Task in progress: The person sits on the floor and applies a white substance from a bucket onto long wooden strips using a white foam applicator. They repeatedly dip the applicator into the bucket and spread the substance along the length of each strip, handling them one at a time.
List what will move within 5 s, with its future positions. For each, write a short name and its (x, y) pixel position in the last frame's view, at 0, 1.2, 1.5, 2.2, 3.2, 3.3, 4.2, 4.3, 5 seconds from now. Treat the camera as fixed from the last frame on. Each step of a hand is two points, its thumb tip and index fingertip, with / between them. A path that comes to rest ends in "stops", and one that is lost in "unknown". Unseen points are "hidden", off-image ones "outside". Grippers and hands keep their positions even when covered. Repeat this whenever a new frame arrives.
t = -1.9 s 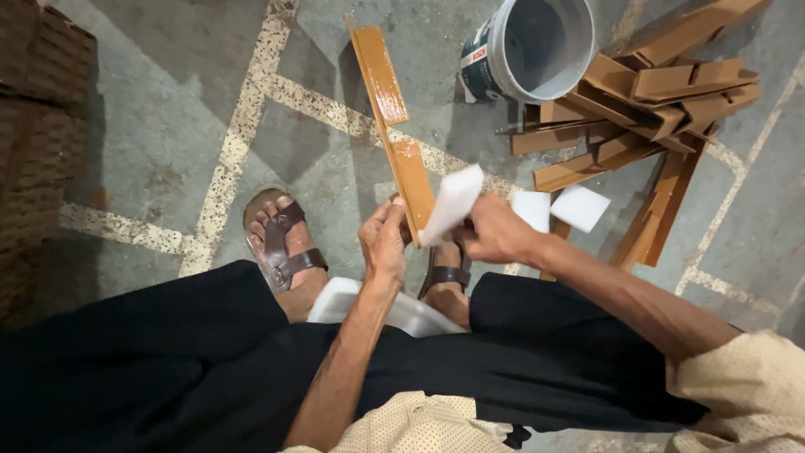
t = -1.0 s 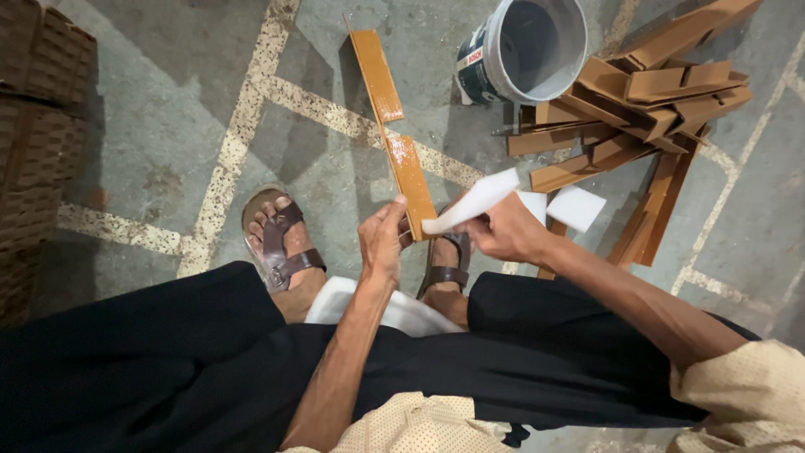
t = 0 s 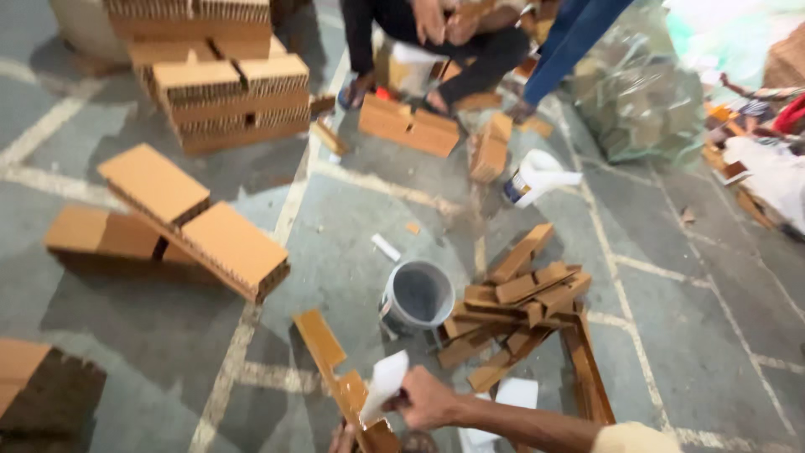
notched brown L-shaped strip: (342, 384) (323, 375) (325, 342) (335, 349) (345, 341) (345, 338) (339, 331) (339, 332) (348, 323)
long white foam applicator: (384, 386) (462, 239) (457, 208) (425, 252) (466, 274) (468, 269) (385, 335) (388, 336) (403, 322)
left hand: (352, 367)/(362, 371) (301, 342)/(310, 323) (297, 397)/(271, 360) (306, 395)/(267, 369) (319, 377)/(288, 351) (319, 372)/(291, 347) (315, 348)/(297, 320) (316, 350)/(299, 320) (318, 334)/(322, 320)
right hand: (396, 406)/(381, 398) (455, 262)/(453, 265) (456, 226)/(455, 223) (423, 269)/(421, 275) (463, 271)/(463, 277) (467, 266)/(466, 271) (367, 330)/(367, 325) (369, 333)/(370, 320) (383, 341)/(379, 327)

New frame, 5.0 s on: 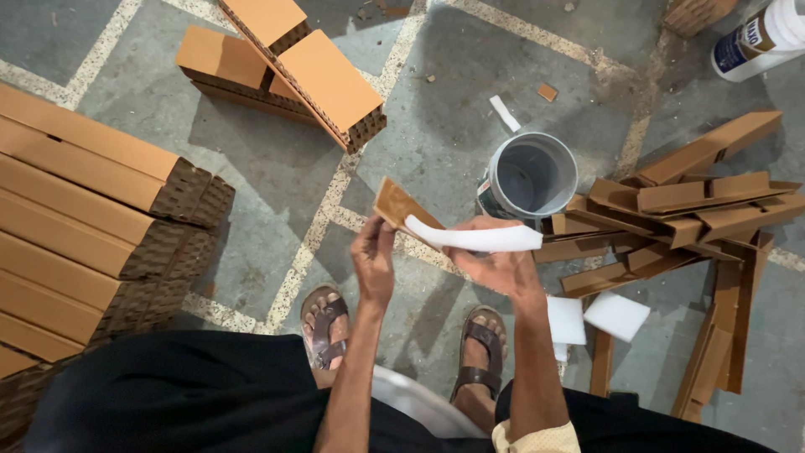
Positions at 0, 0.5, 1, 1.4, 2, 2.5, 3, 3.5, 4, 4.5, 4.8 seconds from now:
notched brown L-shaped strip: (421, 224) (441, 224) (441, 270) (444, 275) (436, 270) (448, 270) (446, 271) (448, 274) (446, 273) (441, 269) (442, 267)
long white foam applicator: (473, 238) (468, 205) (471, 186) (459, 170) (458, 163) (466, 165) (455, 161) (444, 172) (442, 187) (440, 199) (438, 207)
left hand: (390, 228)/(397, 215) (429, 228)/(453, 239) (420, 251)/(451, 254) (418, 294)/(444, 309) (414, 318)/(423, 324) (423, 322)/(431, 333) (423, 323)/(432, 330) (423, 323)/(433, 334) (424, 321)/(435, 333) (422, 313)/(436, 332) (423, 312)/(435, 329)
right hand: (448, 251)/(447, 237) (448, 218)/(460, 204) (452, 206)/(460, 199) (453, 191)/(458, 182) (454, 183)/(457, 171) (458, 183)/(462, 178) (446, 181)/(448, 177) (445, 188)/(445, 184) (443, 206)/(443, 206) (443, 218)/(443, 218) (445, 226)/(443, 223)

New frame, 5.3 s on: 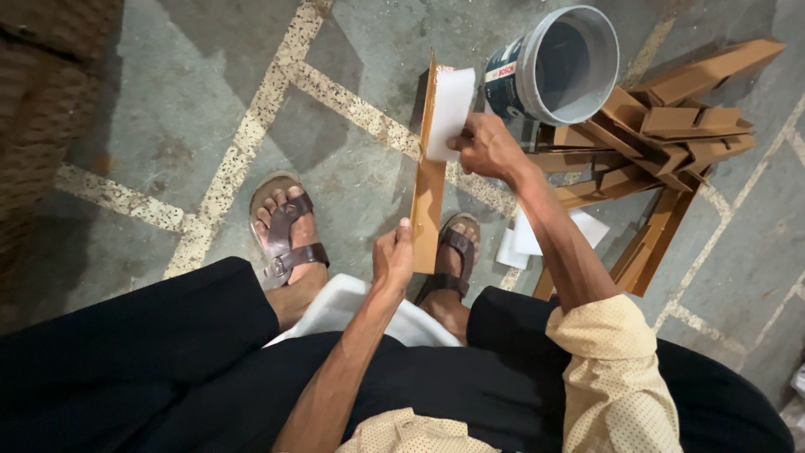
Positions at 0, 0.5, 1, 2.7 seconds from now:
notched brown L-shaped strip: (430, 172) (432, 183) (429, 160) (416, 129)
long white foam applicator: (449, 113) (449, 137) (447, 174) (443, 173)
left hand: (405, 221)/(412, 243) (411, 223)/(418, 243) (411, 219)/(420, 233) (396, 174)/(414, 182)
right hand: (460, 143)/(450, 134) (464, 170)/(454, 160) (465, 207)/(449, 197) (470, 223)/(442, 199)

